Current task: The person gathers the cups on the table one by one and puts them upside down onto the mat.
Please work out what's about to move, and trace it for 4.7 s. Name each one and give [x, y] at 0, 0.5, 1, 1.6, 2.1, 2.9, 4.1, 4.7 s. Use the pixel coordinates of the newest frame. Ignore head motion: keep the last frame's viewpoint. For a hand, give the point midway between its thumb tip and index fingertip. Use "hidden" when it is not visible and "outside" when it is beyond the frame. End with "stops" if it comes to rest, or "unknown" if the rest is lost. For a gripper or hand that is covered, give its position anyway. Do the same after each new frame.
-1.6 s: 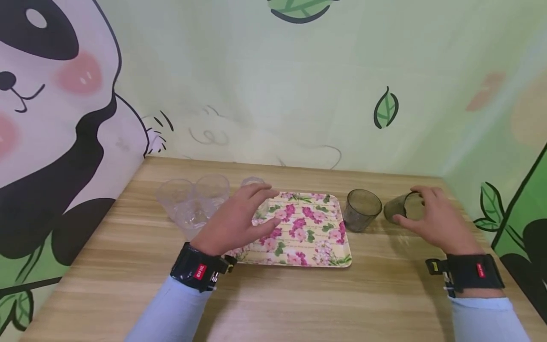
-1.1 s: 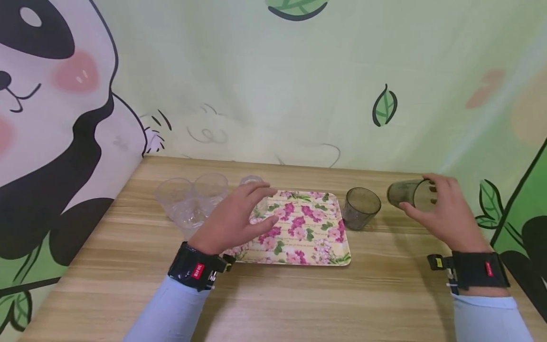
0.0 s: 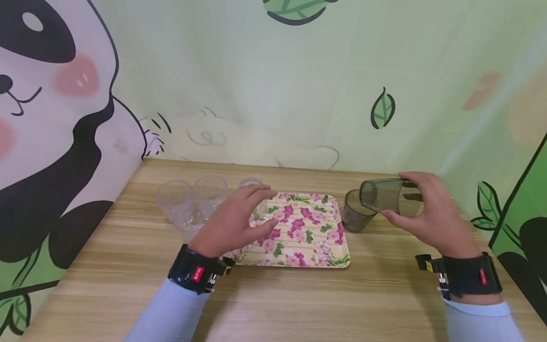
smoky green glass tumbler: [388, 197] [362, 204] [346, 208] [325, 206] [319, 213] [311, 217] [303, 221] [301, 214]
left hand: [274, 205] [274, 204] [273, 205] [273, 205] [278, 209] [285, 215] [287, 216] [285, 212]
right hand: [380, 194] [359, 200] [341, 206] [321, 204] [316, 210] [309, 214] [304, 217] [317, 207]

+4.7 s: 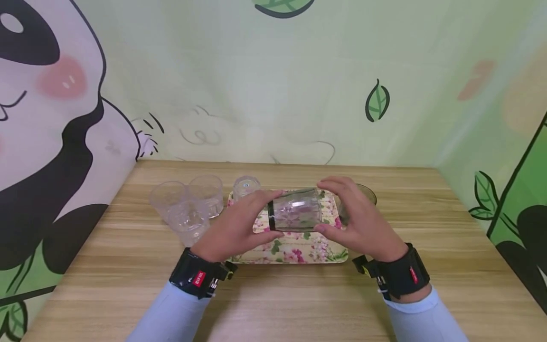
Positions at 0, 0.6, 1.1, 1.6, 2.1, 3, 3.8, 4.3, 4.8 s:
smoky green glass tumbler: [296, 211] [287, 210] [282, 210] [283, 214] [283, 210] [280, 200] stops
left hand: [280, 210] [278, 210] [277, 208] [281, 206] [283, 202] [281, 192] stops

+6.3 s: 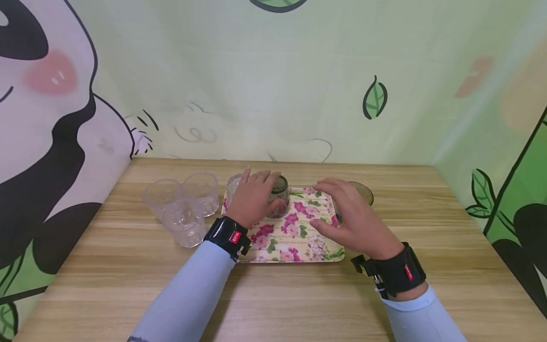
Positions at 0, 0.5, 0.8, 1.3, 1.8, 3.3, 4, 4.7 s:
left hand: [278, 186] [278, 188] [280, 186] [280, 191] [280, 191] [282, 197] stops

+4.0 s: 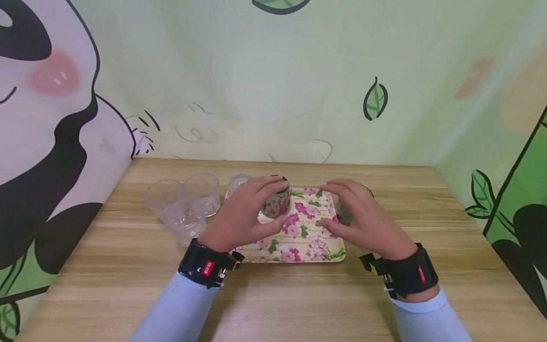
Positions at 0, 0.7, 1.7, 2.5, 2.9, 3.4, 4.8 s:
right hand: [314, 203] [314, 202] [327, 198] [334, 197] [337, 197] [337, 196] [333, 192]

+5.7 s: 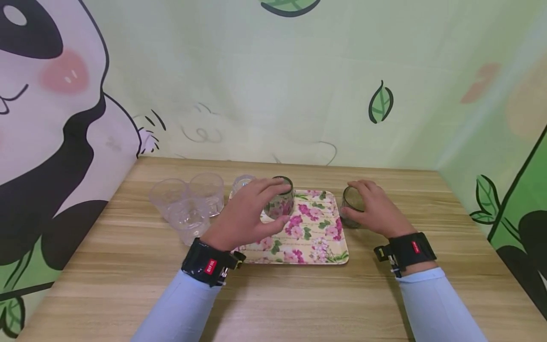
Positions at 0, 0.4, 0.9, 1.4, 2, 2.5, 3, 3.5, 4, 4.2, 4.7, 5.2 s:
smoky green glass tumbler: [356, 206] [357, 206] [357, 206] [358, 208] [360, 207] [363, 203] [361, 200] [359, 199] [357, 199] [355, 198] [352, 197] [349, 198]
right hand: [337, 194] [337, 195] [340, 197] [341, 200] [347, 199] [351, 198] [351, 194] [349, 194] [348, 194] [347, 194] [345, 192] [342, 194]

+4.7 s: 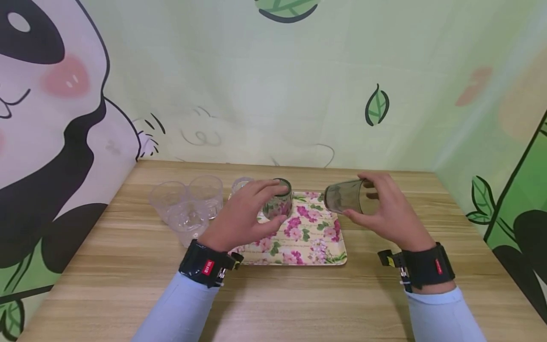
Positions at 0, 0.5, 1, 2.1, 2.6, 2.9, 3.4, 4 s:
smoky green glass tumbler: [350, 198] [346, 199] [343, 199] [333, 204] [331, 205] [324, 209] [317, 212] [315, 214]
right hand: [342, 193] [340, 195] [337, 195] [329, 200] [328, 202] [323, 205] [317, 209] [315, 210]

